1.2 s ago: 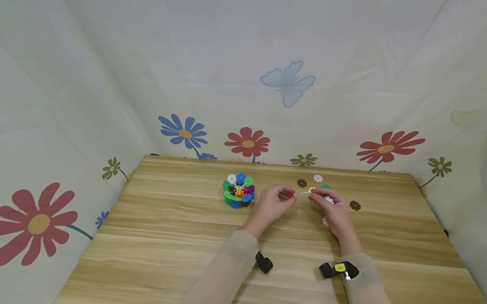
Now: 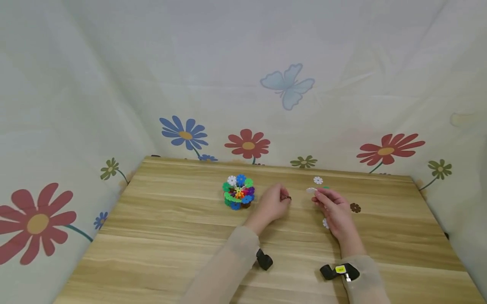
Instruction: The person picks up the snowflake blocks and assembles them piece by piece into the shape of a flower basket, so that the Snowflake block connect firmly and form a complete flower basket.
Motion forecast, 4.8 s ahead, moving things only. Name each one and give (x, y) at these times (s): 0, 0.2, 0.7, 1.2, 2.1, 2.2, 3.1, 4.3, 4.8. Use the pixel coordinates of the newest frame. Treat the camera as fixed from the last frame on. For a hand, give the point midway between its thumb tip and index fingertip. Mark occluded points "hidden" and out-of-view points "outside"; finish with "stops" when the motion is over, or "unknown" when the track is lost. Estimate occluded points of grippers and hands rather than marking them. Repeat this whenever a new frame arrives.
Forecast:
yellow, white and brown snowflake block chain: (313, 192) (305, 195) (299, 197) (300, 198) (300, 197) (301, 196) (301, 197) (283, 199) (279, 201)
brown snowflake block: (289, 198) (286, 197) (288, 200) (290, 204) (288, 204) (290, 203) (289, 205) hidden (269, 220)
right hand: (310, 190) (301, 192) (293, 198) (293, 200) (292, 201) (293, 200) (296, 196) (291, 196) (317, 192)

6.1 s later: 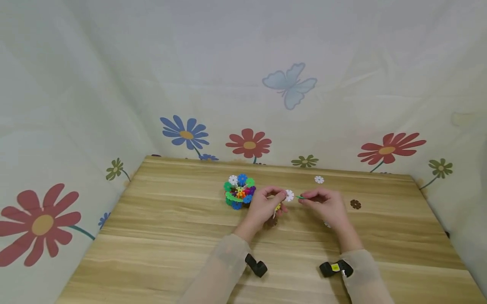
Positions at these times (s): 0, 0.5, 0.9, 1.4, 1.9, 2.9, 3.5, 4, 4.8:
green snowflake block: (301, 198) (294, 199) (295, 199) (294, 197) (294, 198) (294, 195) (293, 196) (294, 199) (286, 192)
brown snowflake block: (355, 203) (355, 203) (355, 203) (355, 203) (355, 203) (303, 194) (300, 197) (300, 200) (293, 191)
right hand: (296, 198) (291, 203) (294, 199) (343, 194) (346, 202) (299, 194) (294, 196) (294, 199) (319, 219)

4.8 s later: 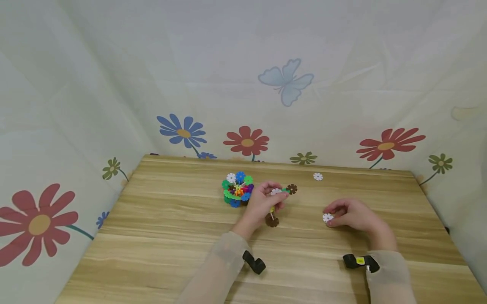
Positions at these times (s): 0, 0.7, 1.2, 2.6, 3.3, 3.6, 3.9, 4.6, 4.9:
yellow, white and brown snowflake block chain: (272, 208) (272, 211) (271, 210) (273, 214) (272, 217) stops
brown snowflake block: (272, 221) (273, 223) (275, 222) (278, 227) (278, 230) (279, 230) stops
green snowflake block: (285, 190) hidden hidden hidden hidden hidden hidden hidden (281, 200)
white snowflake block: (328, 218) (308, 195) (300, 192) (298, 195) stops
white snowflake block: (317, 177) (317, 177) (317, 177) (317, 177) (317, 177) (315, 178) (316, 187) (305, 198) (305, 198)
right hand: (318, 216) (303, 192) (294, 194) (295, 194) (308, 173) (306, 176) (307, 185) (297, 197) (298, 196)

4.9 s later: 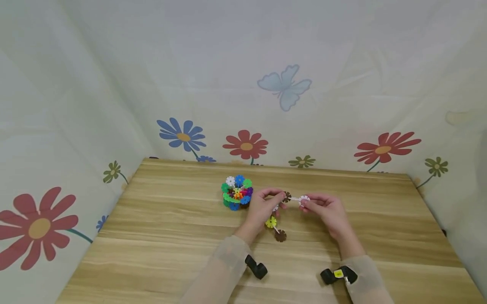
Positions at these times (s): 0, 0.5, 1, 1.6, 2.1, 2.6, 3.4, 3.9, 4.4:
yellow, white and brown snowflake block chain: (271, 222) (271, 222) (271, 226) (272, 226) (272, 226) (278, 208) (280, 179) (243, 164) (238, 171)
brown snowflake block: (280, 236) (281, 235) (283, 240) (283, 239) (283, 241) (281, 224) (276, 195) (236, 178) (233, 185)
green snowflake block: (280, 203) hidden hidden hidden hidden (290, 193) (301, 175) (267, 166) (259, 172)
brown snowflake block: (286, 197) (286, 197) (286, 203) hidden hidden (298, 190) (309, 176) (272, 171) (265, 176)
white snowflake block: (294, 199) (295, 199) (294, 201) (293, 203) (295, 203) (305, 194) (312, 182) (272, 178) (265, 184)
white snowflake block: (304, 200) (304, 200) (303, 202) (301, 203) (302, 205) (311, 199) (315, 191) (270, 186) (263, 192)
left hand: (280, 192) (281, 193) (284, 195) (284, 197) (286, 197) (277, 187) (274, 191) (234, 178) (228, 186)
right hand: (296, 199) (296, 200) (296, 201) (294, 203) (293, 203) (304, 195) (308, 188) (267, 185) (259, 191)

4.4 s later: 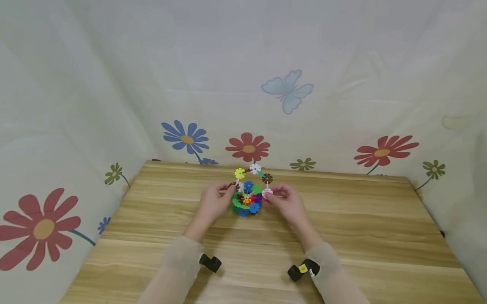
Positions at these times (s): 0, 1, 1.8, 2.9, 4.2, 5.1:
multicolored snowflake block basket: (247, 200) (277, 206) (277, 206) (276, 208) (280, 207) (276, 207)
yellow, white and brown snowflake block chain: (241, 173) (269, 180) (267, 186) (266, 187) (269, 189) (266, 187)
brown snowflake block: (236, 187) (263, 195) stops
green snowflake block: (262, 174) (290, 179) (289, 183) (289, 185) stops
brown snowflake block: (267, 178) (297, 182) (296, 185) (296, 189) stops
white snowflake block: (267, 186) (298, 189) (296, 191) (296, 195) (300, 194) (297, 196)
white snowflake block: (267, 193) (299, 197) (297, 196) (297, 199) (301, 198) (297, 201)
blue snowflake block: (255, 208) (305, 217) stops
left hand: (231, 187) (259, 196) (257, 199) (255, 198) (259, 198) (255, 196)
right hand: (262, 193) (293, 194) (293, 194) (293, 197) (296, 195) (293, 199)

